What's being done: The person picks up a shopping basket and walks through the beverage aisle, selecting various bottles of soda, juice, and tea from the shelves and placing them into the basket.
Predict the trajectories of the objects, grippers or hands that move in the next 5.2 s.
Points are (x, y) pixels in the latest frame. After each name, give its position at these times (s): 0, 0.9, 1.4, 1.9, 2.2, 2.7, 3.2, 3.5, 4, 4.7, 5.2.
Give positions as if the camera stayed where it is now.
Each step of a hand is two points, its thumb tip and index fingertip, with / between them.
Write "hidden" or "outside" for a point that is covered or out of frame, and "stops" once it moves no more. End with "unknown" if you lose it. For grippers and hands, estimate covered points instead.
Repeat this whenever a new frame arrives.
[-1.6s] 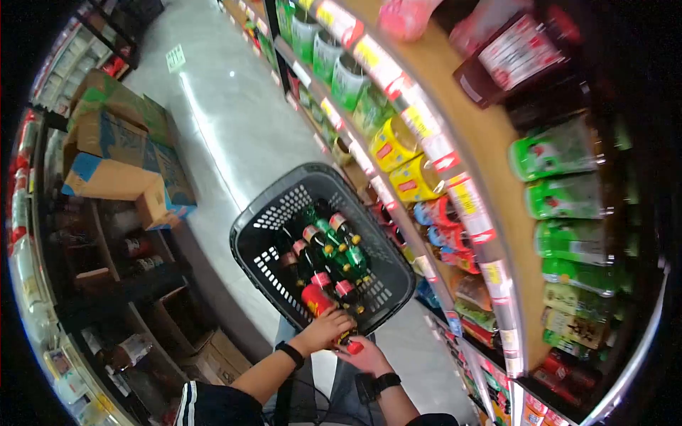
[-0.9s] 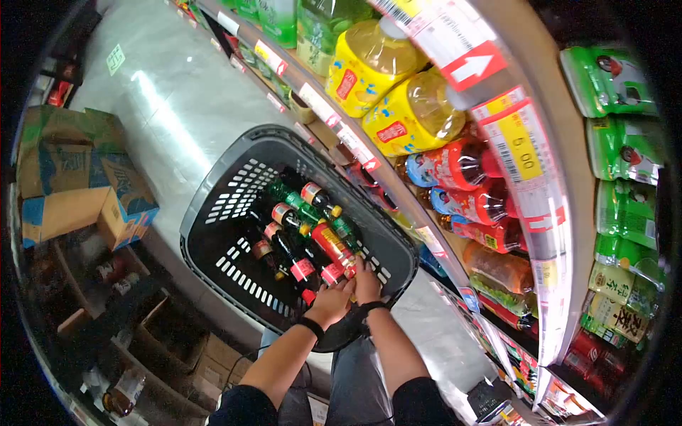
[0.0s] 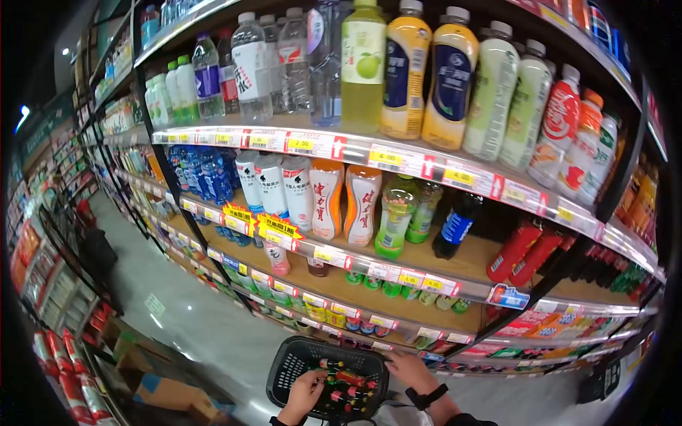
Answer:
green tea bottle with green cap: (395, 216) (395, 216) (394, 217) (401, 213) (411, 210) (432, 258) (314, 362) (309, 379) (311, 373) (297, 372) (297, 372)
left hand: (321, 381)/(324, 374) (354, 354)/(359, 333) (386, 280)/(380, 242) (403, 229)/(381, 194) (413, 233)/(395, 196) (416, 265)/(420, 231) (322, 365)/(325, 353) (318, 384)/(320, 377) (323, 389)/(316, 376) (274, 390)/(275, 384) (282, 319)/(286, 300)
right hand: (387, 365)/(386, 353) (404, 289)/(415, 266) (389, 209)/(412, 187) (395, 212)/(413, 192) (406, 225)/(427, 199) (424, 278)/(455, 260) (335, 358)/(335, 358) (320, 388)/(323, 385) (327, 385)/(328, 373) (333, 373)/(334, 368) (333, 295)/(338, 280)

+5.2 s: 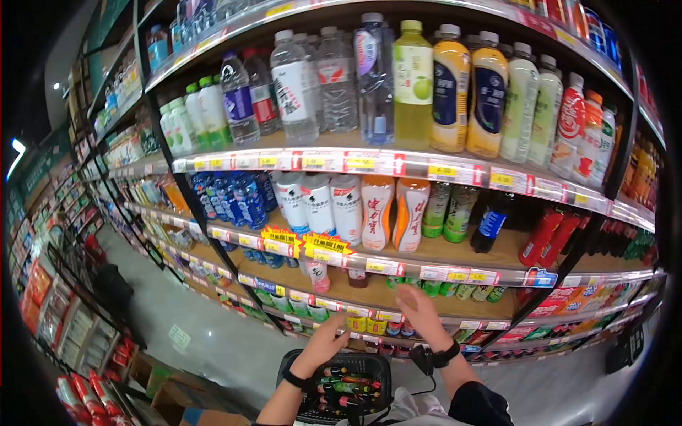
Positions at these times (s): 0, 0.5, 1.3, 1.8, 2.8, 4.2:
orange and white drink bottle: (376, 212) (376, 212) (351, 215) (332, 317) (330, 380) (309, 382)
left hand: (351, 332)/(352, 314) (392, 244)/(378, 216) (382, 227)/(363, 214) (352, 312)/(326, 294) (320, 387)/(327, 366) (305, 382)/(315, 375)
right hand: (398, 301)/(400, 286) (429, 233)/(435, 215) (373, 237)/(389, 207) (361, 319)/(348, 288) (332, 373)/(321, 375) (308, 384)/(308, 381)

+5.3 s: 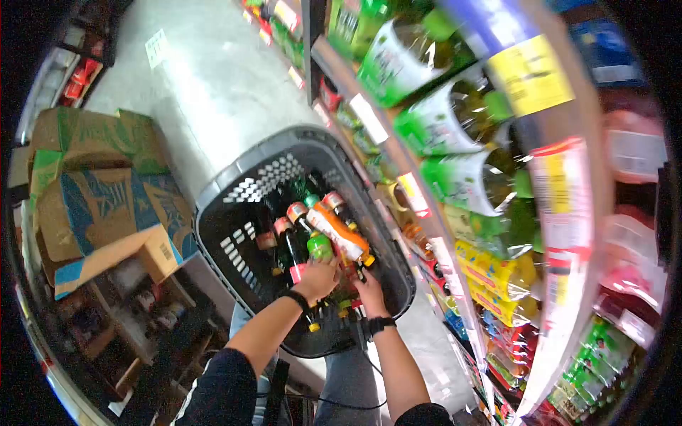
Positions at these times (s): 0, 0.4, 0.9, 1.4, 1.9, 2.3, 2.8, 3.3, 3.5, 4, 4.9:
white bottle with gray cap: hidden hidden hidden hidden hidden hidden outside (301, 329) (302, 300) (281, 284) hidden
left hand: (338, 280)/(337, 263) outside/(422, 423) unknown
right hand: (354, 279)/(362, 267) outside unknown

